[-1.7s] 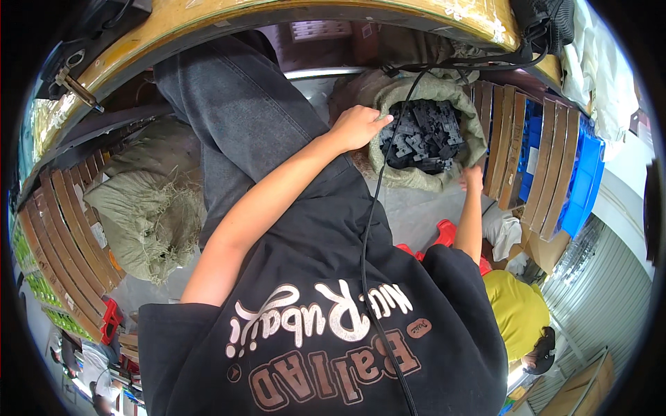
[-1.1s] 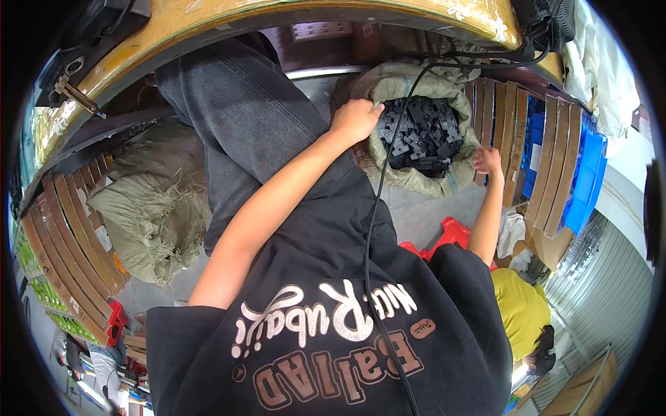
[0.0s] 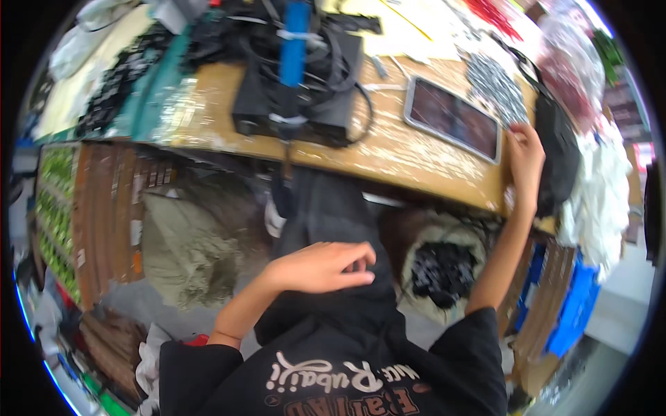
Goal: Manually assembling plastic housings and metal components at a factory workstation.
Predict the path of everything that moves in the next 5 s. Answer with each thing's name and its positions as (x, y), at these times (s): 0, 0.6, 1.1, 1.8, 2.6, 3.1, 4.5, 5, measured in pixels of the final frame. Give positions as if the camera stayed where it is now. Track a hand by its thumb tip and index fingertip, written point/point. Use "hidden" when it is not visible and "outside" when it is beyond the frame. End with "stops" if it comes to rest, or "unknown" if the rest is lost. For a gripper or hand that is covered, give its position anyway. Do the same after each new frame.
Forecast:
black plastic chassis: hidden (199, 37) (153, 47) (356, 266) (350, 279) (354, 282) (363, 280) (360, 278)
small silver metal piece: hidden hidden (520, 124) (407, 227) (369, 267) (371, 269) (375, 270) (370, 269)
left hand: (369, 276)/(366, 260) (208, 36)/(185, 41) (147, 55)/(152, 54) (343, 277)/(343, 239) (365, 284)/(348, 278) (364, 288)/(350, 277) (368, 292)/(357, 277) (360, 290)/(351, 277)
right hand: (512, 133)/(513, 129) (526, 128)/(525, 124) (531, 128)/(531, 124) (404, 233)/(420, 219) (366, 276)/(374, 259) (369, 277)/(379, 260) (374, 277)/(385, 263) (367, 275)/(380, 263)

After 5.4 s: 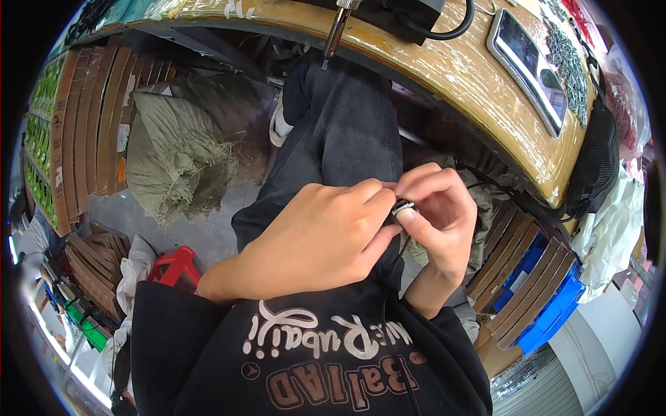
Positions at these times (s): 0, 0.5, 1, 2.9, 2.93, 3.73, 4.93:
black plastic chassis: (390, 216) (323, 238) (303, 159) (312, 134) (313, 134) (311, 143) hidden
small silver metal piece: (404, 207) (374, 211) (313, 87) (325, 57) (326, 56) (321, 68) hidden
left hand: (386, 233)/(379, 211) (345, 202)/(373, 220) (309, 123)/(311, 104) (327, 97)/(318, 75) (328, 96)/(318, 74) (323, 109)/(314, 85) (228, 105)/(237, 100)
right hand: (399, 214)/(410, 192) (380, 213)/(380, 200) (346, 185)/(346, 140) (339, 194)/(341, 146) (339, 194)/(341, 146) (336, 201)/(337, 152) (565, 214)/(568, 196)

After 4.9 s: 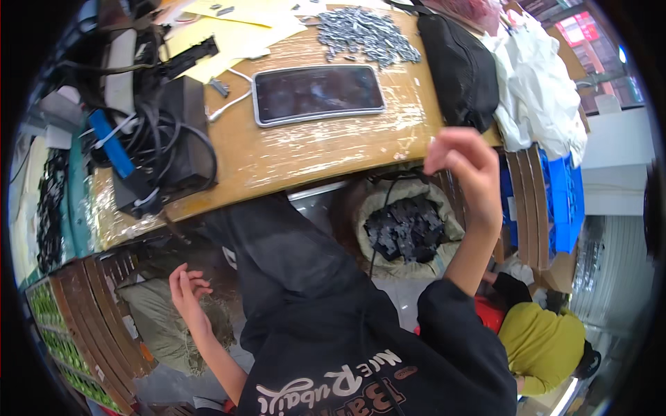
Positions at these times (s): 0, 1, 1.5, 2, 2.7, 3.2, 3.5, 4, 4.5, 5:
black plastic chassis: hidden hidden hidden hidden (264, 284) (273, 304) (283, 306) (279, 309) (277, 313) (285, 305)
small silver metal piece: hidden hidden hidden hidden hidden (293, 244) (291, 263) (285, 268) (275, 277) (282, 277)
left hand: (182, 272)/(185, 264) (116, 95)/(101, 88) (110, 97)/(94, 105) unknown
right hand: (448, 156)/(440, 139) (397, 52)/(394, 47) (394, 52)/(395, 46) (369, 94)/(362, 80) (329, 147)/(324, 140) (298, 249)/(292, 236) (292, 269)/(289, 251) (292, 265)/(273, 246) (285, 272)/(261, 242) (291, 273)/(266, 245)

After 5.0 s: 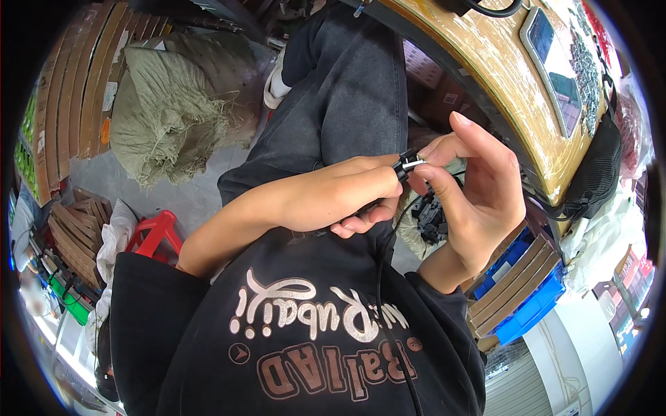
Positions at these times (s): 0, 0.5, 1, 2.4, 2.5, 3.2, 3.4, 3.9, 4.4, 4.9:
black plastic chassis: (375, 196) (394, 175) (393, 172) (332, 104) (334, 103) (332, 101) (332, 96) (336, 95) (332, 91) (371, 142)
small silver metal piece: (414, 164) (413, 168) (411, 169) (351, 19) (353, 18) (349, 18) (348, 11) (352, 8) (373, 57) (385, 91)
left hand: (398, 186)/(384, 211) (394, 190)/(391, 201) (407, 181)/(400, 193) (345, 55)/(349, 36) (347, 54)/(351, 33) (351, 57)/(348, 40) (349, 50)/(347, 33) (353, 44)/(357, 26) (355, 42)/(349, 31) (348, 110)/(351, 95)
right hand: (418, 167)/(452, 120) (418, 171)/(441, 138) (415, 166)/(421, 152) (358, 168)/(357, 119) unknown

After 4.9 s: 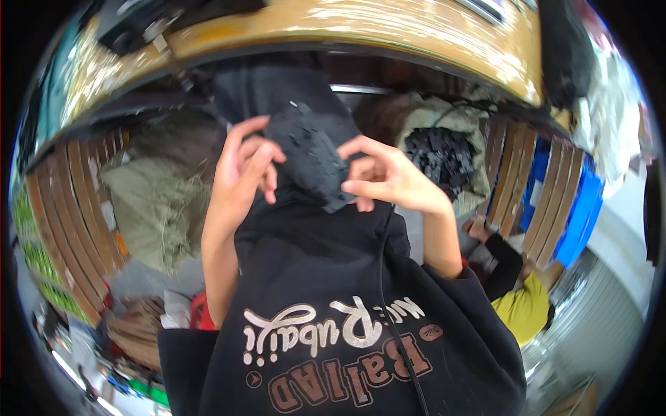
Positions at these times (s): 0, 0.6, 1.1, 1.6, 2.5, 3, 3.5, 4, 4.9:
black plastic chassis: (309, 156) (441, 172) hidden hidden hidden hidden hidden hidden hidden
black plastic chassis: hidden hidden hidden hidden hidden (253, 149) (329, 143) (316, 140) (306, 169)
small silver metal piece: hidden hidden hidden hidden hidden hidden (524, 32) (365, 74) (362, 104)
left hand: (267, 144)/(269, 127) (241, 136)/(252, 132) (201, 143)/(207, 133) unknown
right hand: (351, 189)/(345, 163) (438, 180)/(443, 169) (543, 50)/(541, 36) (523, 16)/(518, 6) (531, 14)/(532, 9) (516, 17)/(519, 16) (536, 37)/(535, 30) (380, 89)/(373, 68) (366, 110)/(375, 88)

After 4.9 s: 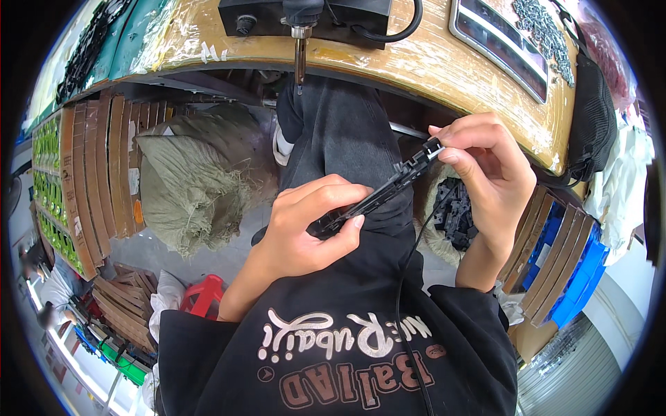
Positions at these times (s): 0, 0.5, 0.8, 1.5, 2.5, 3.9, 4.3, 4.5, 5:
black plastic chassis: (379, 191) (379, 195) (377, 194) (303, 216) (308, 164) (297, 160) stops
small silver metal piece: (435, 152) (436, 154) (429, 155) (349, 172) (303, 90) hidden hidden (299, 95) (293, 93)
left hand: (356, 217)/(363, 195) (356, 221)/(367, 199) (351, 218)/(365, 198) (307, 185)/(353, 178) (315, 127)/(298, 105) (299, 127)/(282, 105) stops
right hand: (437, 157)/(448, 143) (434, 154)/(452, 143) (432, 154)/(441, 142) (356, 173)/(353, 164) (337, 195)/(326, 151) (323, 192)/(310, 154) (324, 193)/(310, 154) stops

